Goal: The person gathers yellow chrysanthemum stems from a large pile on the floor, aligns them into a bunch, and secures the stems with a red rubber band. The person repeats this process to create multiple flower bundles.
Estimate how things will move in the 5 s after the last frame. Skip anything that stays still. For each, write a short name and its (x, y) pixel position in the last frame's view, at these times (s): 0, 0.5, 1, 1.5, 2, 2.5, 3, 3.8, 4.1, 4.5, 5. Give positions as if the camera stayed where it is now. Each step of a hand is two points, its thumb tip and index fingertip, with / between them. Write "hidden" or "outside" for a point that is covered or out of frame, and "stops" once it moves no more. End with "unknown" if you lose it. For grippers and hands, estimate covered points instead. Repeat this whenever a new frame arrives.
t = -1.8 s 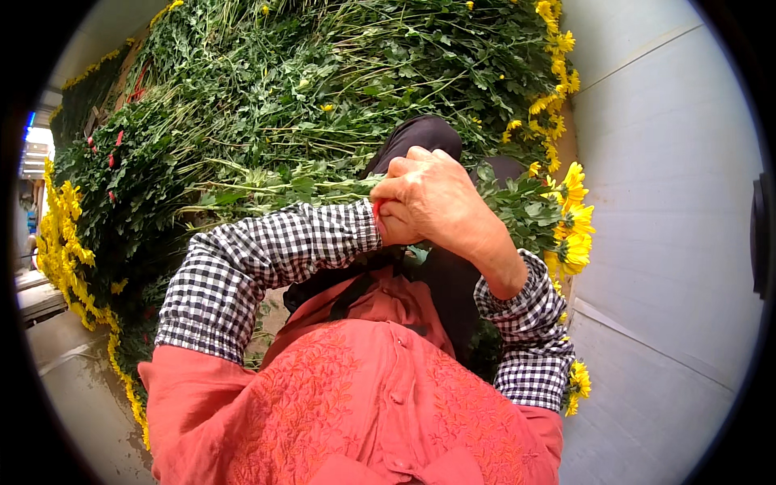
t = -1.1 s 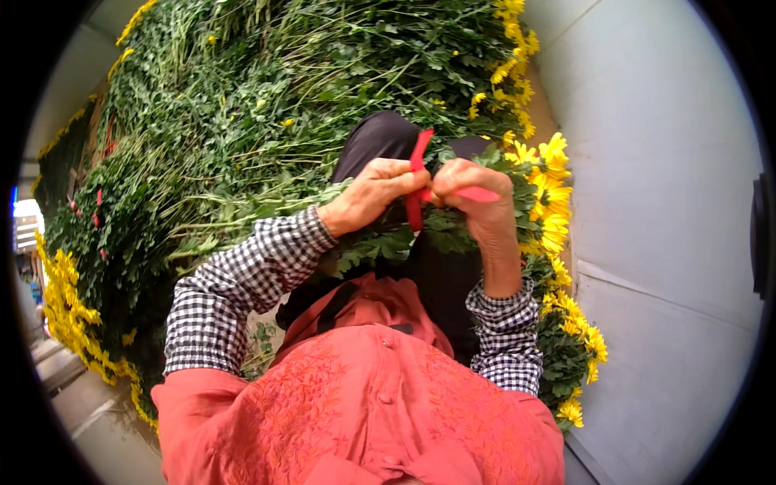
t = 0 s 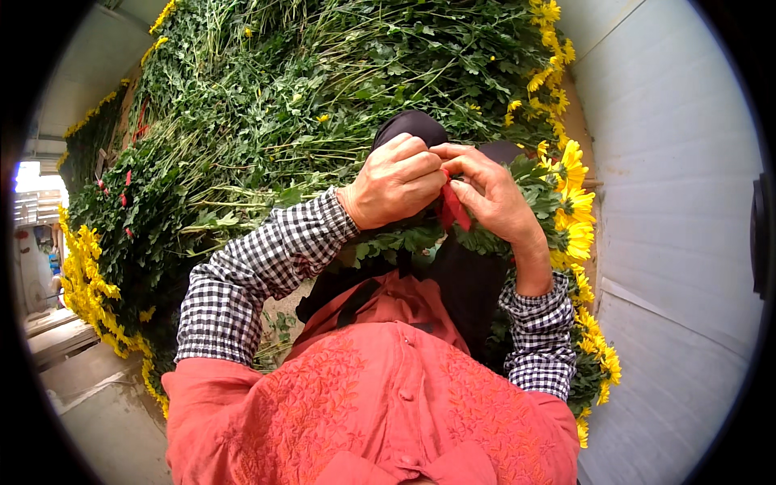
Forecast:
bunch of yellow chrysanthemums: (443, 216) (430, 218) (443, 225) (442, 223) (437, 225) (434, 218) (438, 219) (412, 205) (395, 201) (389, 137) (135, 324)
red plastic ribbon: (451, 200) (432, 193) (446, 211) (441, 211) (444, 201) (430, 169) (436, 193) (495, 198) (523, 174) (498, 83) (107, 341)
left hand: (436, 183)/(443, 177) (402, 170)/(393, 164) (454, 174)/(446, 189) (446, 201)/(454, 198) (427, 210)/(432, 197) (438, 205)/(442, 196) (434, 219)/(432, 210) (343, 259)/(310, 191) (237, 242)/(239, 240) (230, 259)/(186, 215) (189, 324)/(182, 324)
right hand: (455, 182)/(447, 178) (465, 212)/(472, 215) (472, 236)/(486, 243) (458, 211)/(466, 189) (452, 206)/(461, 209) (450, 213)/(452, 204) (467, 211)/(469, 205) (512, 211)/(479, 195) (530, 186)/(515, 165) (549, 93)/(518, 74) (178, 180)/(180, 157)

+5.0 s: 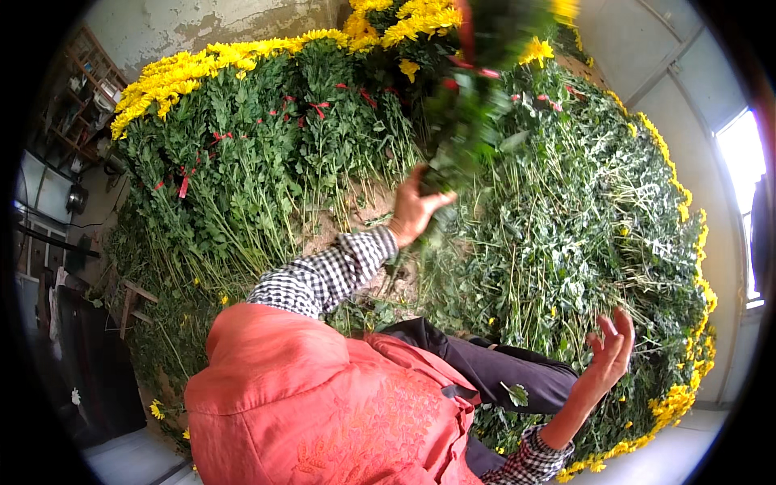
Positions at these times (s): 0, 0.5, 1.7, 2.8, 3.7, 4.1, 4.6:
bunch of yellow chrysanthemums: (467, 109) (359, 87) hidden hidden hidden hidden hidden
red plastic ribbon: (467, 55) (354, 54) hidden hidden hidden hidden hidden
bunch of yellow chrysanthemums: hidden hidden (587, 420) (574, 474) (497, 410) (489, 417) (483, 426)
left hand: (452, 195)/(441, 171) (388, 104)/(345, 99) (563, 407)/(580, 423) (583, 448)/(587, 456) (499, 397)/(500, 392) (531, 423)/(532, 422) (543, 408)/(542, 406)
right hand: (623, 334)/(624, 312) (587, 370)/(587, 362) (493, 453)/(503, 450) (549, 455)/(553, 452) (494, 420)/(495, 411) (489, 423)/(482, 411) (487, 426)/(483, 416)

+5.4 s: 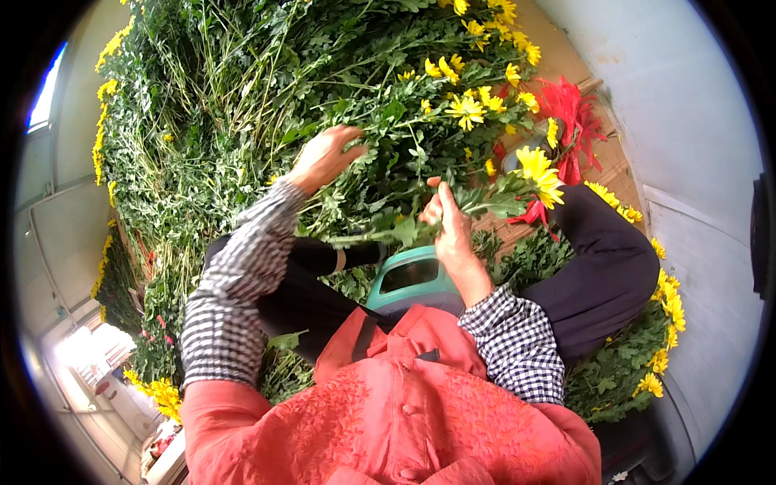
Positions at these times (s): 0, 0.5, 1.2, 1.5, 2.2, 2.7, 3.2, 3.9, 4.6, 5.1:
bunch of yellow chrysanthemums: (436, 218) (433, 194) (447, 201) (435, 182) (453, 193) (446, 188) (457, 186) (462, 171) (430, 143) (447, 156)
left hand: (363, 155)/(357, 135) (389, 122)/(388, 116) (383, 122)/(380, 116) (394, 161)/(393, 146) (405, 161)/(404, 155) (410, 108)/(400, 90) (411, 122)/(405, 101) (341, 101)/(339, 103) (324, 190)/(323, 183) (391, 191)/(390, 198)
right hand: (445, 183)/(428, 184) (437, 172)/(423, 172) (451, 179)/(439, 181) (430, 164)/(421, 160) (449, 178)/(430, 177) (440, 181)/(421, 182) (459, 178)/(438, 175) (466, 157)/(442, 154) (452, 156)/(426, 132) (442, 161)/(423, 149)

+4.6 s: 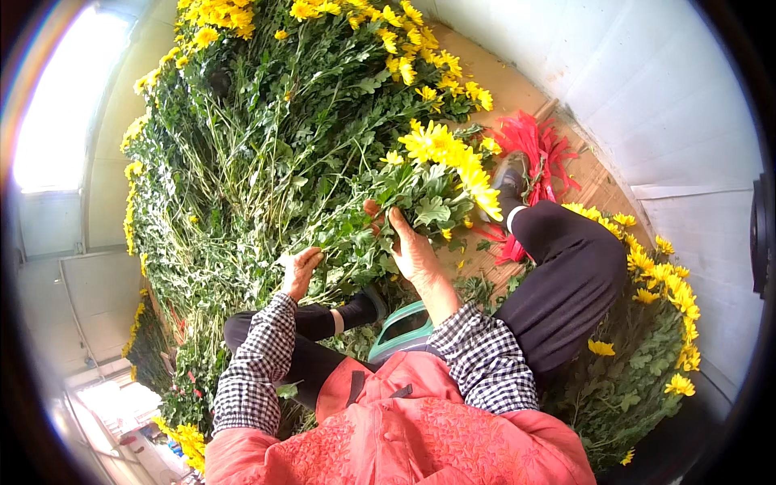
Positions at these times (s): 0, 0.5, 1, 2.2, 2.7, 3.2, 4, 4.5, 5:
bunch of yellow chrysanthemums: (394, 206) (404, 214) (409, 235) (428, 234) (432, 229) (427, 214) (406, 206) (415, 204) (415, 202)
left hand: (323, 256)/(323, 251) (369, 251)/(372, 257) (316, 130)/(294, 115) (329, 159)/(321, 158) (334, 162)/(322, 159) (334, 116)/(335, 106) (348, 256)/(350, 244) (351, 255)/(347, 243) (360, 249)/(361, 242)
right hand: (397, 213)/(382, 198) (395, 219)/(383, 211) (416, 220)/(408, 218) (434, 218)/(425, 217) (434, 220)/(428, 217) (421, 216)/(419, 205) (414, 204)/(396, 194) stops

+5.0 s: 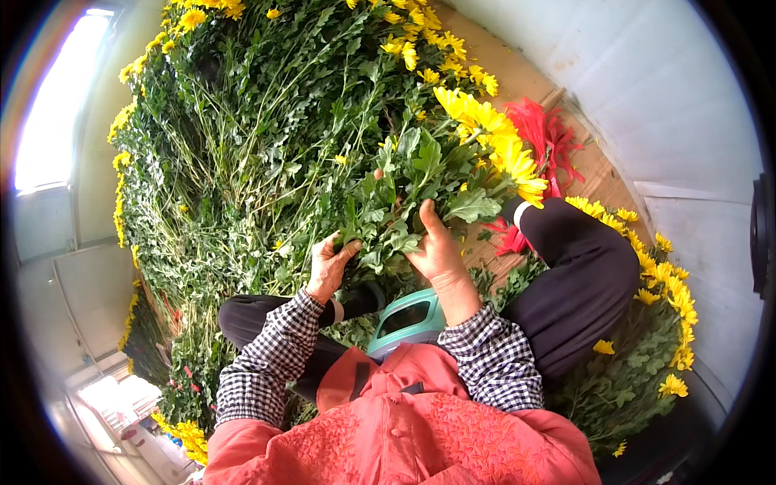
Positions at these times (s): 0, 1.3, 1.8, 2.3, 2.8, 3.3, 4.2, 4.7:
bunch of yellow chrysanthemums: (418, 194) (438, 251) (434, 251) (437, 246) (447, 227) (440, 223) (454, 195) (465, 200)
left hand: (358, 243)/(359, 235) (326, 190)/(320, 177) (348, 239)/(335, 229) (313, 159)/(308, 155) (349, 120)/(349, 125) (288, 182)/(292, 175) (397, 234)/(401, 242) (461, 222)/(455, 179)
right hand: (426, 200)/(396, 187) (450, 232)/(436, 230) (447, 236)/(430, 230) (444, 235)/(428, 230) (455, 223)/(439, 214) (438, 215)/(421, 206) (457, 206)/(455, 189) (450, 205)/(456, 189)

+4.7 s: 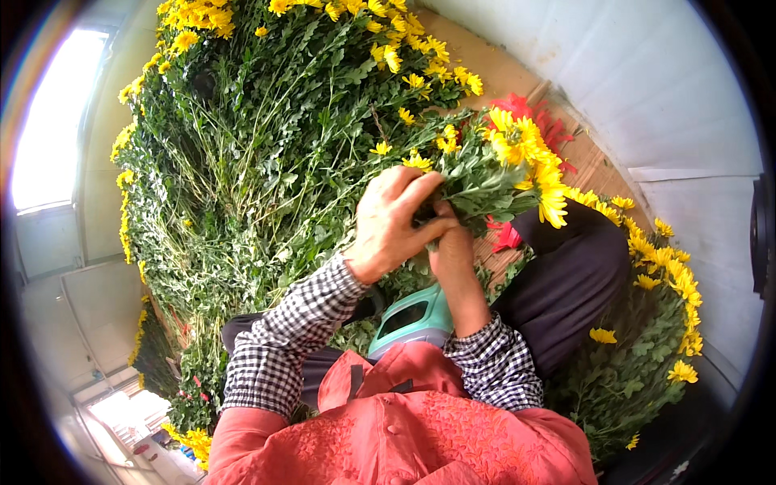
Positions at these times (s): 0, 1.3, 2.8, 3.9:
bunch of yellow chrysanthemums: (446, 196) (458, 191) (450, 190) (470, 232)
left hand: (440, 217)/(431, 176) (453, 187)/(445, 171) (418, 175)/(423, 165) (398, 208)/(392, 200)
right hand: (434, 203)/(440, 188) (429, 201)/(440, 181) (414, 209)/(424, 187) (471, 217)/(454, 219)

